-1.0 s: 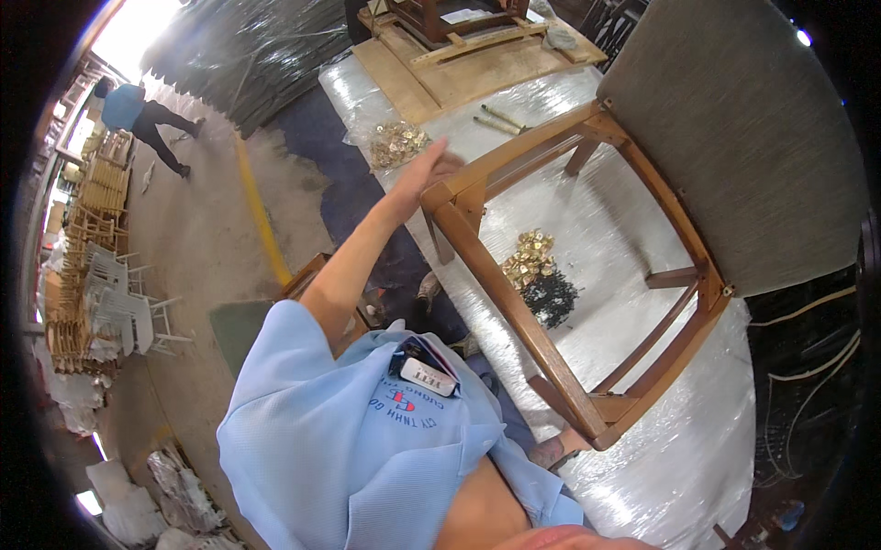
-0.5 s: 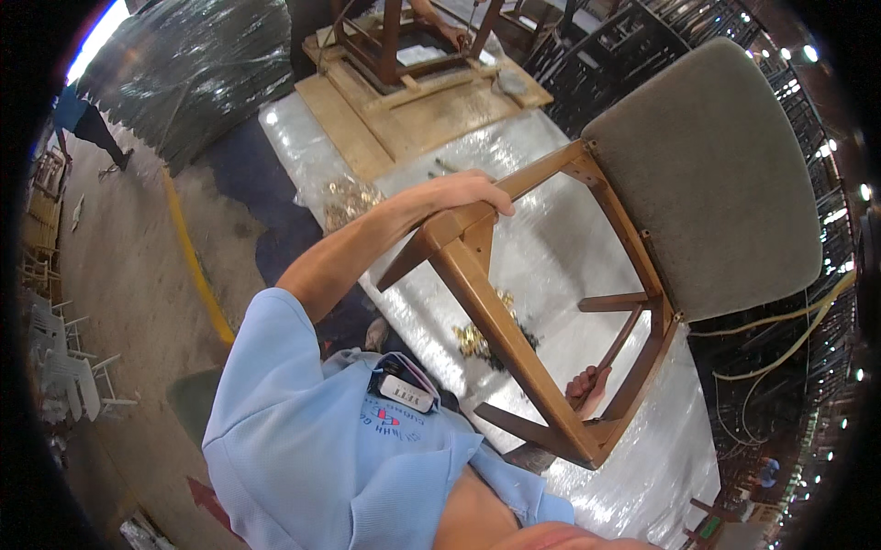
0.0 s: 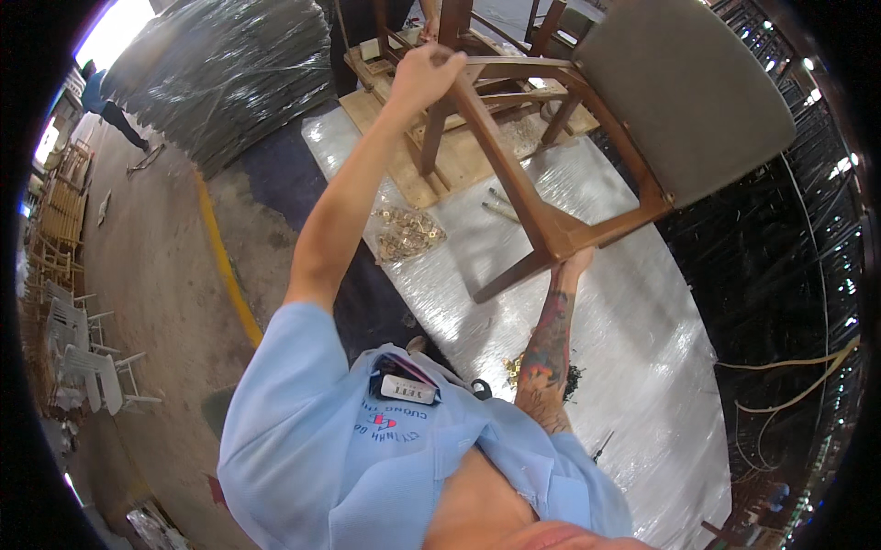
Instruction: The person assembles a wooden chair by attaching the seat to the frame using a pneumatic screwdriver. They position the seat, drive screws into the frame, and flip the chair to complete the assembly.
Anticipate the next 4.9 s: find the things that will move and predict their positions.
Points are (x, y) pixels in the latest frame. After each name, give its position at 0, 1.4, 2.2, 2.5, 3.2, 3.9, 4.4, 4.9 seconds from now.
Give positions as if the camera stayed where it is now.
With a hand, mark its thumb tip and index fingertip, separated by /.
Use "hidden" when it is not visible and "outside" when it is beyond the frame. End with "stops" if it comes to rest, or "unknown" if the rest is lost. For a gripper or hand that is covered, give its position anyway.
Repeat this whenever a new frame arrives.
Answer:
wooden chair frame with grey backrest: (585, 137) (642, 298) stops
left hand: (468, 60)/(455, 59) (596, 527)/(591, 529) (567, 514)/(565, 503) (560, 535)/(551, 526) outside/(646, 545) outside outside outside
right hand: (584, 234)/(576, 229) outside outside outside outside outside outside outside

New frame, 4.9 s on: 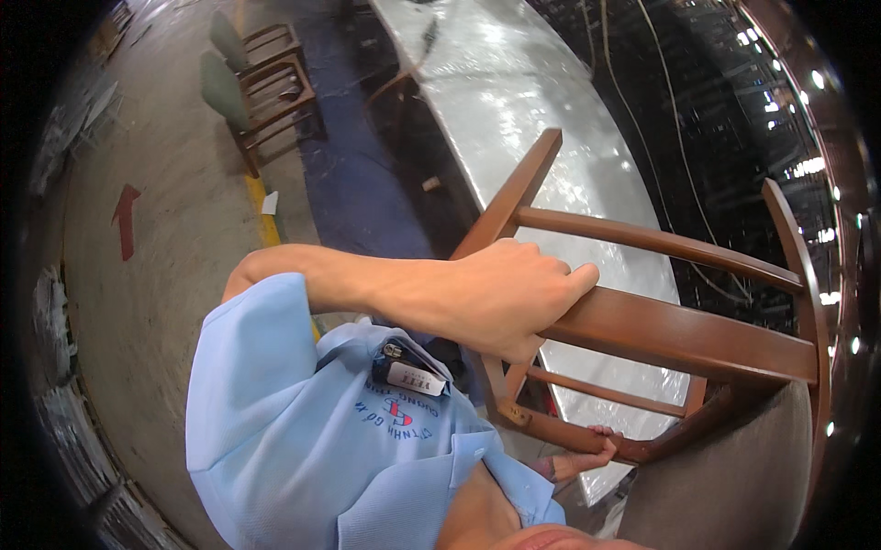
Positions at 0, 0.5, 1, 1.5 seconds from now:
wooden chair frame with grey backrest: (661, 364) (675, 429) (696, 445) (710, 442)
left hand: (543, 353)/(574, 313) outside outside unknown
right hand: (617, 454)/(622, 440) (614, 434)/(625, 418) (636, 476)/(637, 466) (714, 510)/(705, 506)

